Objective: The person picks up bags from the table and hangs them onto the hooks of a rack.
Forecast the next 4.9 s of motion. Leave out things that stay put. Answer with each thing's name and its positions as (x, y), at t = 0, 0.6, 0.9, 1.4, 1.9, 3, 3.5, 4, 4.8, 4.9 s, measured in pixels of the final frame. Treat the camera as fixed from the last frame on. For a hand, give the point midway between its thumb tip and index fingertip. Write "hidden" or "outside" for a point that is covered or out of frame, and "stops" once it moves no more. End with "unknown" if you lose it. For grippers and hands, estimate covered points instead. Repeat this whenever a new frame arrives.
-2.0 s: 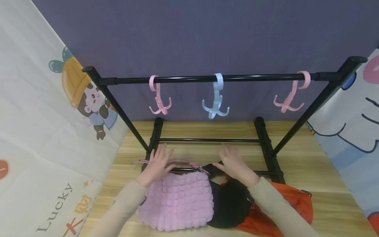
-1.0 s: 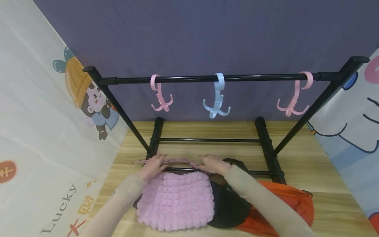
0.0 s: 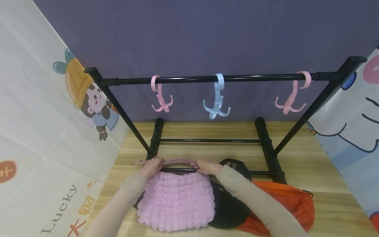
pink quilted handbag: (176, 201) (177, 201) (177, 201) (177, 201) (177, 201) (176, 177) (174, 166) (173, 160) (174, 156) (175, 156)
left hand: (164, 165) (163, 164) (162, 163) (160, 162) (157, 160) (151, 146) (146, 133) (143, 121) (146, 113) (146, 112)
right hand: (199, 172) (196, 168) (196, 167) (196, 166) (195, 165) (192, 152) (189, 140) (185, 130) (182, 127) (182, 127)

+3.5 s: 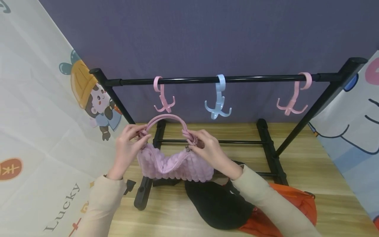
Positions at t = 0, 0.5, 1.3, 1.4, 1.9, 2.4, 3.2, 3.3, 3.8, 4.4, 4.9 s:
pink quilted handbag: (175, 165) (174, 159) (176, 155) (176, 154) (176, 156) (176, 156) (176, 152) (176, 151) (176, 150) (177, 146) (178, 145)
left hand: (148, 132) (146, 120) (149, 112) (149, 112) (150, 115) (150, 118) (152, 121) (152, 121) (153, 121) (152, 126) (170, 137)
right hand: (191, 140) (187, 130) (184, 126) (184, 127) (184, 129) (184, 130) (185, 127) (185, 126) (186, 125) (193, 127) (197, 137)

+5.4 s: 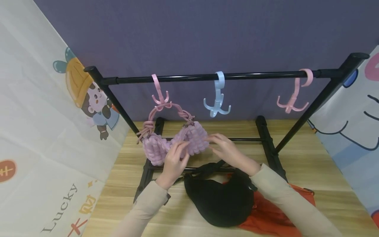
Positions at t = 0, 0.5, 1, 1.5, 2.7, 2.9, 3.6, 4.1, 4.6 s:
left hand: (189, 147) (202, 159) (205, 168) (207, 170) (204, 172) (204, 171) (208, 171) (209, 167) (206, 165)
right hand: (210, 145) (219, 150) (228, 155) (233, 159) unknown

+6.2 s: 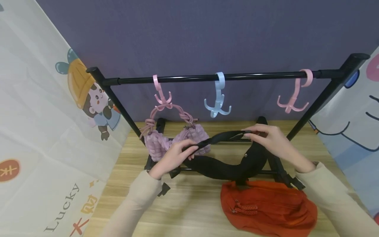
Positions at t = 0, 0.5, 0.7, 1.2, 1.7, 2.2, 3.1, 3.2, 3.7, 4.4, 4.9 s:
black crescent bag: (229, 171) (227, 160) (226, 154) (226, 148) (224, 147) (223, 149) (223, 152) (224, 153) (225, 154) (224, 158) (221, 158)
left hand: (200, 149) (196, 132) (197, 126) (198, 115) (197, 112) (197, 112) (196, 108) (197, 108) (200, 113) (203, 121) (207, 125)
right hand: (247, 134) (250, 120) (252, 114) (254, 100) (250, 98) (248, 101) (248, 103) (248, 104) (248, 108) (243, 117) (238, 121)

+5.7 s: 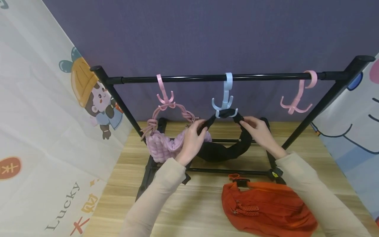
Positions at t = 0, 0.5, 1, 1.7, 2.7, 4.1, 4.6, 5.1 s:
left hand: (208, 124) (208, 127) (227, 147) (243, 171) (249, 184) (252, 189) (249, 189) (245, 190)
right hand: (243, 121) (253, 123) unknown

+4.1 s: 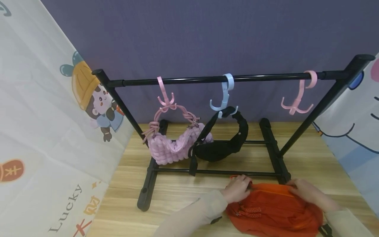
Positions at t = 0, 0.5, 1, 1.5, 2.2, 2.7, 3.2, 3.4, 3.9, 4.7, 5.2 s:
orange waist bag: (274, 210) (274, 212) (272, 213) (270, 214) (269, 208) (269, 205) (272, 204) (272, 202) (274, 192) (280, 178) (286, 167)
left hand: (254, 188) (251, 188) (248, 188) (248, 189) (245, 183) (246, 184) (246, 184) (249, 184) (250, 177) (258, 154) (262, 138)
right hand: (290, 191) (293, 194) (291, 192) (289, 182) (288, 176) (289, 172) (294, 171) (296, 169) (300, 163) (315, 142) (323, 129)

